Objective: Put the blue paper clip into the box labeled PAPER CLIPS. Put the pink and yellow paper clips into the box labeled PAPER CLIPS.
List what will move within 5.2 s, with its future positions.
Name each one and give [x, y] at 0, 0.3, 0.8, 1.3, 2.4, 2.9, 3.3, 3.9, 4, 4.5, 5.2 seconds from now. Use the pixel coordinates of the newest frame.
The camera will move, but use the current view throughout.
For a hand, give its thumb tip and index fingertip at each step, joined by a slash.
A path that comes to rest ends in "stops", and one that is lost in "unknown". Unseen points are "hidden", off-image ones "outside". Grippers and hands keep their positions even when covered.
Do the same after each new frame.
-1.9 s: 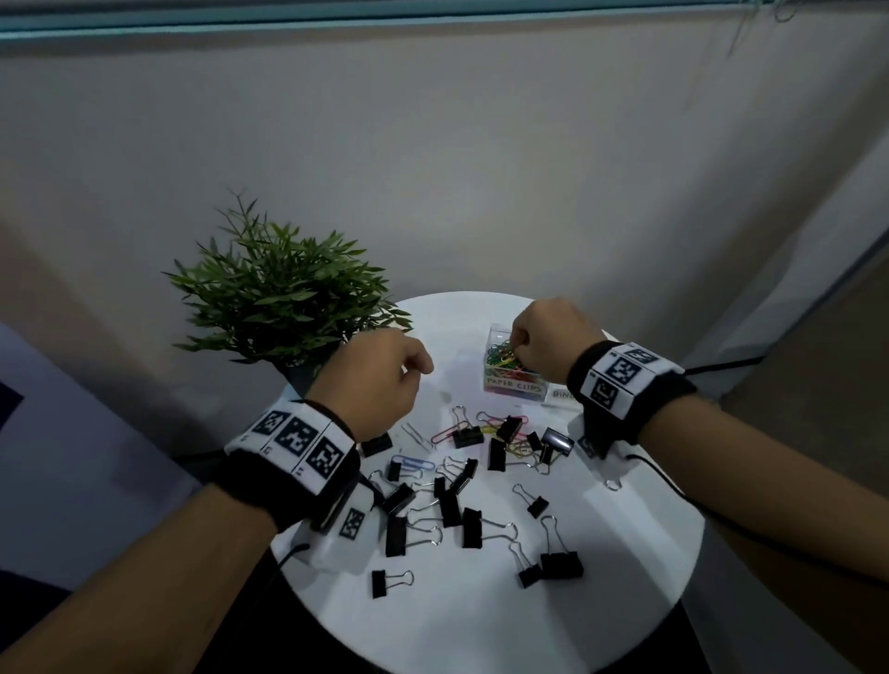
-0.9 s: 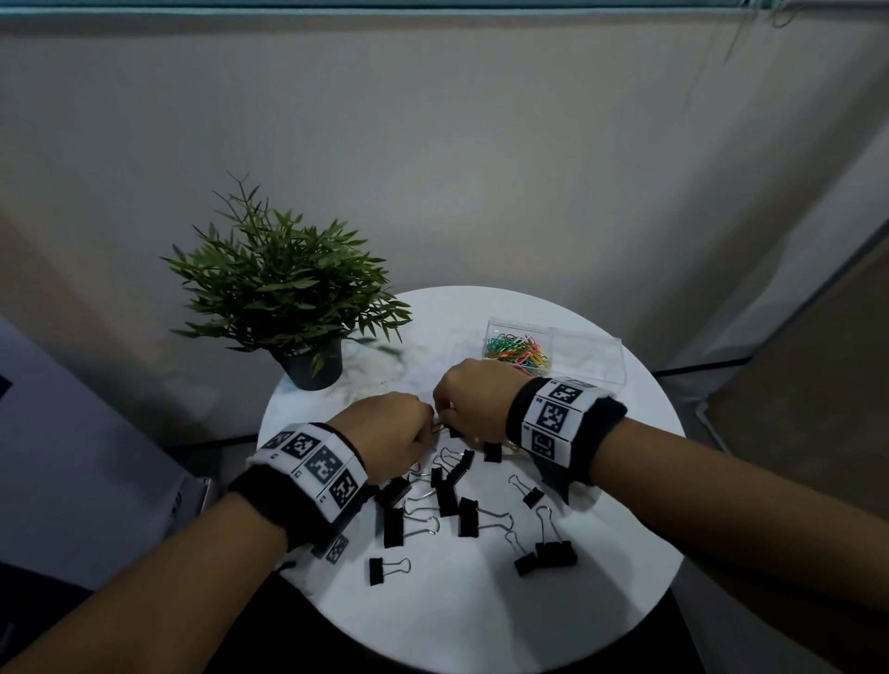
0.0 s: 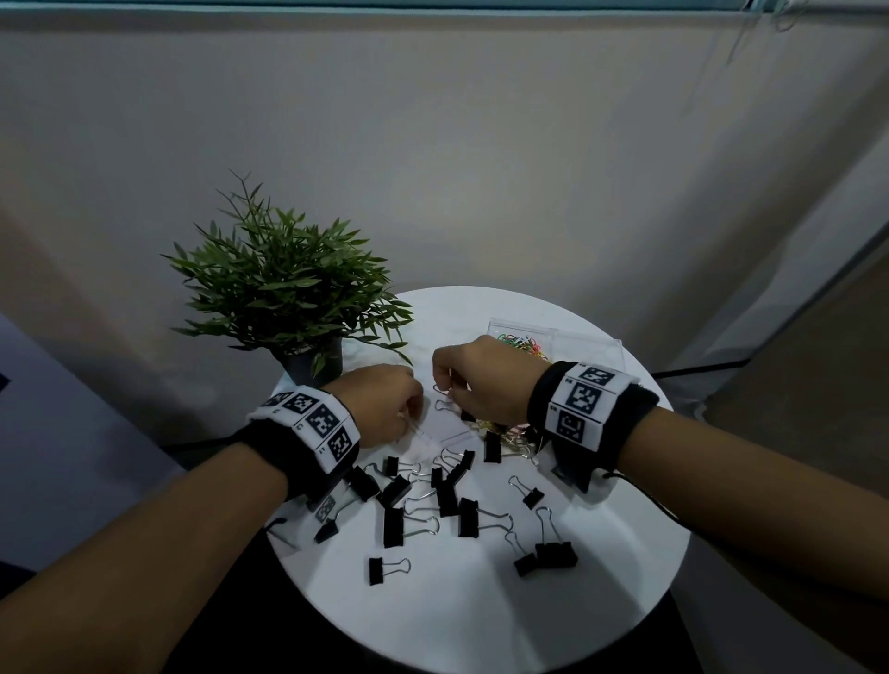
red paper clip: [443, 389] [466, 375] [504, 352] [542, 329] hidden hidden hidden hidden hidden hidden hidden
shiny black binder clip: [553, 435] [553, 435] [553, 435] [553, 435] [553, 435] [553, 435] [551, 435] [588, 463] [582, 447] hidden hidden
large black binder clip: [556, 556] [556, 556] [556, 556] [556, 556] [546, 552] [515, 513] [492, 484] [481, 493] [472, 501] stops
large black binder clip: [468, 518] [468, 518] [468, 518] [468, 518] [468, 518] [453, 489] [458, 495] [445, 518] stops
large black binder clip: [393, 527] [393, 527] [393, 527] [393, 527] [393, 527] [393, 527] [383, 494] hidden hidden hidden hidden
large black binder clip: [393, 492] [393, 492] [393, 492] [393, 492] [393, 492] [411, 477] [411, 476] hidden hidden hidden hidden
large black binder clip: [361, 482] [361, 482] [361, 482] [361, 482] [361, 482] [385, 462] [386, 464] hidden hidden hidden hidden
small black binder clip: [525, 564] [525, 564] [525, 564] [525, 564] [526, 565] [463, 567] stops
small black binder clip: [326, 531] [326, 531] [326, 531] hidden [325, 530] [363, 494] hidden hidden hidden hidden hidden
left hand: [405, 421]/[418, 418] [411, 418]/[412, 421] [439, 359]/[434, 365] [505, 332]/[512, 329] [338, 533]/[333, 464] [381, 529]/[386, 448] [393, 519]/[404, 442] [477, 476]/[513, 469] [461, 476]/[496, 478] [491, 433]/[518, 436] [478, 412]/[476, 417]
right hand: [458, 390]/[447, 393] [470, 421]/[469, 426] [475, 423]/[479, 431] [543, 346]/[544, 332] [563, 574]/[559, 568] [472, 542]/[445, 517] [558, 496]/[541, 442] [587, 471]/[562, 460] [587, 458]/[556, 441] [556, 448]/[561, 454] [551, 443]/[544, 456]

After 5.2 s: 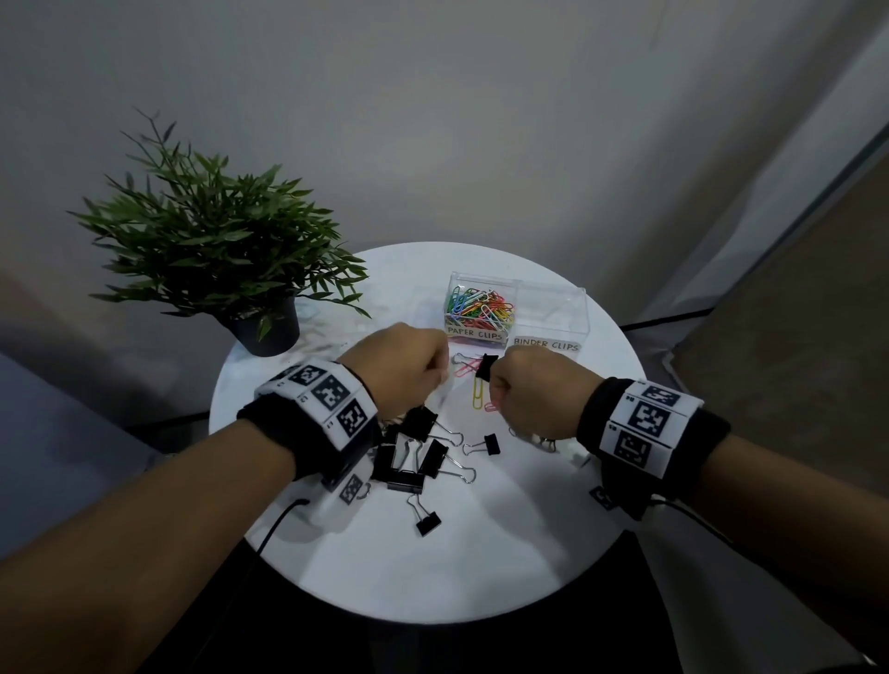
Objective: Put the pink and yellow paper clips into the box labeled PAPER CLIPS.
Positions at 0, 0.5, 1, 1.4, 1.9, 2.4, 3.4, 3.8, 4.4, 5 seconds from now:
pink paper clips: [465, 370] [469, 361] [468, 371] [464, 364] [459, 355] [491, 285] hidden hidden hidden hidden
yellow paper clip: [478, 393] [468, 403] [485, 417] [485, 427] hidden hidden hidden hidden hidden hidden
pink paper clip: [492, 406] [481, 427] [485, 418] [487, 411] [487, 424] hidden hidden hidden hidden hidden
large black binder clip: [581, 398] [581, 398] [581, 398] [581, 398] [581, 398] [581, 398] [581, 398] [585, 416] [586, 425] hidden
large black binder clip: hidden hidden hidden hidden hidden hidden [334, 460] [331, 463] [359, 473] hidden
large black binder clip: hidden hidden hidden hidden hidden hidden [365, 437] [365, 437] [392, 444] hidden
left hand: [440, 368]/[438, 373] [452, 356]/[463, 361] [458, 378]/[450, 371] [456, 372]/[458, 363] [443, 355]/[430, 351] [468, 287]/[472, 292] [364, 391]/[378, 361] [328, 486]/[354, 442] [363, 472]/[387, 434] [393, 476]/[407, 445]
right hand: [514, 395]/[508, 408] [496, 414]/[482, 428] [511, 401]/[500, 412] [490, 403]/[474, 412] [497, 413]/[506, 425] [514, 338]/[508, 340] [582, 371]/[562, 358] [593, 430]/[550, 415] [565, 423]/[566, 411] [563, 424]/[521, 408]

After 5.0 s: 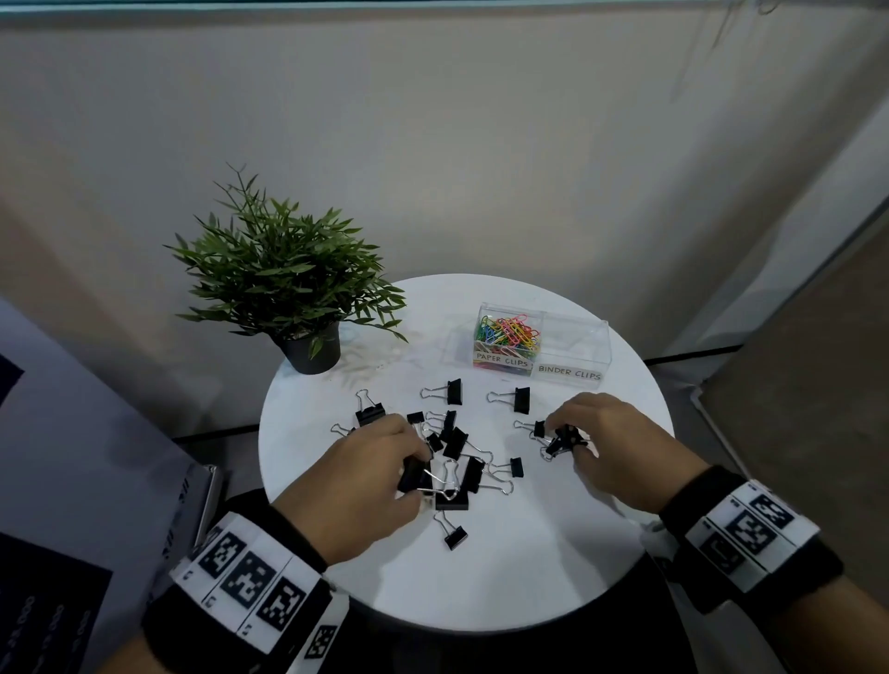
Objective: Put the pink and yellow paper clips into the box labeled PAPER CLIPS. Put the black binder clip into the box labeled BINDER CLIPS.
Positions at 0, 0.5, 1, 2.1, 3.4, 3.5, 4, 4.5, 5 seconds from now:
shiny black binder clip: [567, 438] [570, 448] [581, 449] [582, 443] hidden hidden hidden hidden hidden
large black binder clip: [472, 475] [472, 475] [472, 475] [472, 475] [472, 475] [472, 475] [472, 475] [467, 466] [495, 462]
left hand: [425, 487]/[438, 459] [485, 475]/[471, 465] [446, 476]/[448, 475] [572, 338]/[580, 318] [420, 472]/[439, 447] [412, 472]/[432, 455] [422, 501]/[432, 479] [429, 487]/[423, 467] [418, 444]/[416, 438]
right hand: [584, 448]/[545, 431] [573, 456]/[547, 448] [586, 458]/[562, 454] [571, 456]/[560, 442] [533, 399]/[512, 394] [536, 412]/[522, 409] [504, 423]/[502, 407] [479, 463]/[470, 456] [502, 466]/[493, 451]

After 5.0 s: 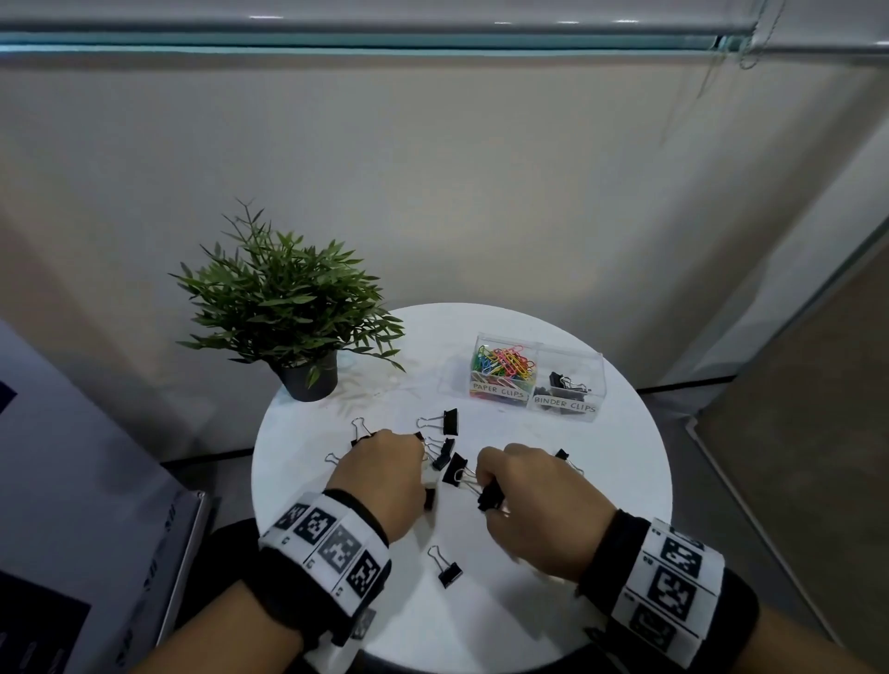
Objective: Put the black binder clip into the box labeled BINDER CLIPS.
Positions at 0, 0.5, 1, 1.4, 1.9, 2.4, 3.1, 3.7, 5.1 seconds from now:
large black binder clip: [450, 422] [450, 422] [450, 422] [450, 422] [450, 422] [450, 422] [450, 422] [443, 416] [545, 366]
large black binder clip: [490, 496] [565, 422] [633, 375] [590, 362] [556, 378] hidden hidden hidden hidden
left hand: [414, 475]/[411, 469] [456, 424]/[458, 423] [573, 370]/[585, 360] [537, 349]/[560, 337] [402, 435]/[420, 425] [365, 498]/[377, 474] [385, 458]/[380, 452] [387, 485]/[402, 486] [412, 397]/[419, 395]
right hand: [498, 500]/[489, 485] [560, 432]/[550, 417] [623, 378]/[637, 364] [581, 366]/[593, 356] [581, 372]/[558, 373] [526, 432]/[503, 434] [466, 481]/[458, 487] [443, 412]/[433, 410] [538, 377]/[528, 367]

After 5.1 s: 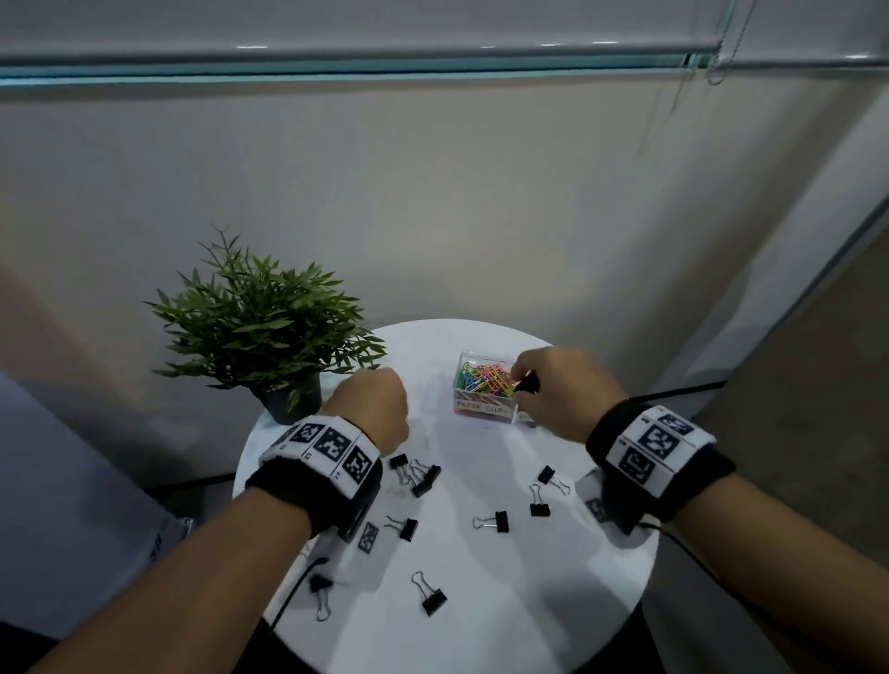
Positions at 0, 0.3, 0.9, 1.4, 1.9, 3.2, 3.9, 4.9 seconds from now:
large black binder clip: [528, 382] [569, 378] [573, 360] hidden hidden hidden hidden hidden
small black binder clip: [320, 582] [320, 582] [320, 582] [320, 582] [320, 582] [325, 596] [352, 581] hidden
left hand: [395, 417]/[402, 415] [519, 373]/[534, 367] [555, 386]/[546, 375] [522, 387]/[546, 378] [322, 541]/[336, 521] [335, 547]/[349, 557] [337, 564]/[362, 564] [482, 388]/[493, 396]
right hand: [520, 394]/[510, 384] [562, 388]/[558, 371] [567, 373]/[558, 358] [579, 379]/[552, 377] [557, 479]/[531, 476] [535, 511]/[515, 512] [548, 514]/[525, 520] [567, 388]/[547, 384]

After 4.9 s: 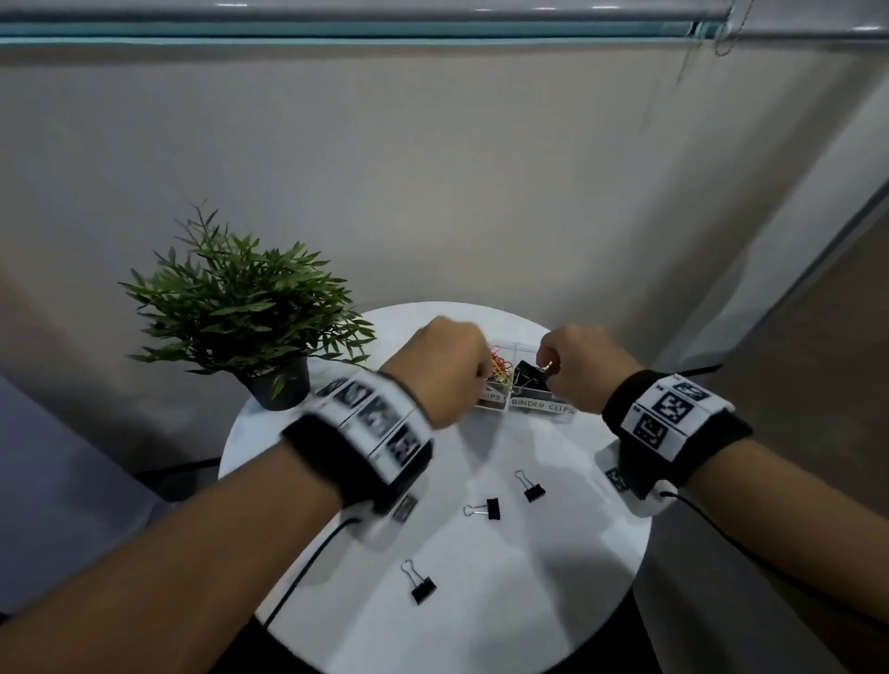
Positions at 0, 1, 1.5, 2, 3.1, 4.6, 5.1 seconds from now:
small black binder clip: [493, 509] [493, 509] [493, 509] [492, 508] [504, 485] [531, 359] hidden
small black binder clip: [535, 492] [537, 487] [508, 497] hidden hidden hidden hidden
small black binder clip: [386, 450] [386, 450] [386, 450] [386, 450] [425, 457] hidden hidden
left hand: [474, 374]/[486, 382] [420, 486]/[451, 475] [409, 593]/[430, 581] [410, 533]/[406, 513] [421, 488]/[437, 477] [500, 345]/[527, 342] [439, 343]/[461, 348]
right hand: [561, 373]/[541, 369] [511, 493]/[520, 470] [505, 500]/[485, 494] [497, 507]/[480, 517] [501, 488]/[481, 485] [534, 403]/[523, 379] [526, 353]/[517, 353]

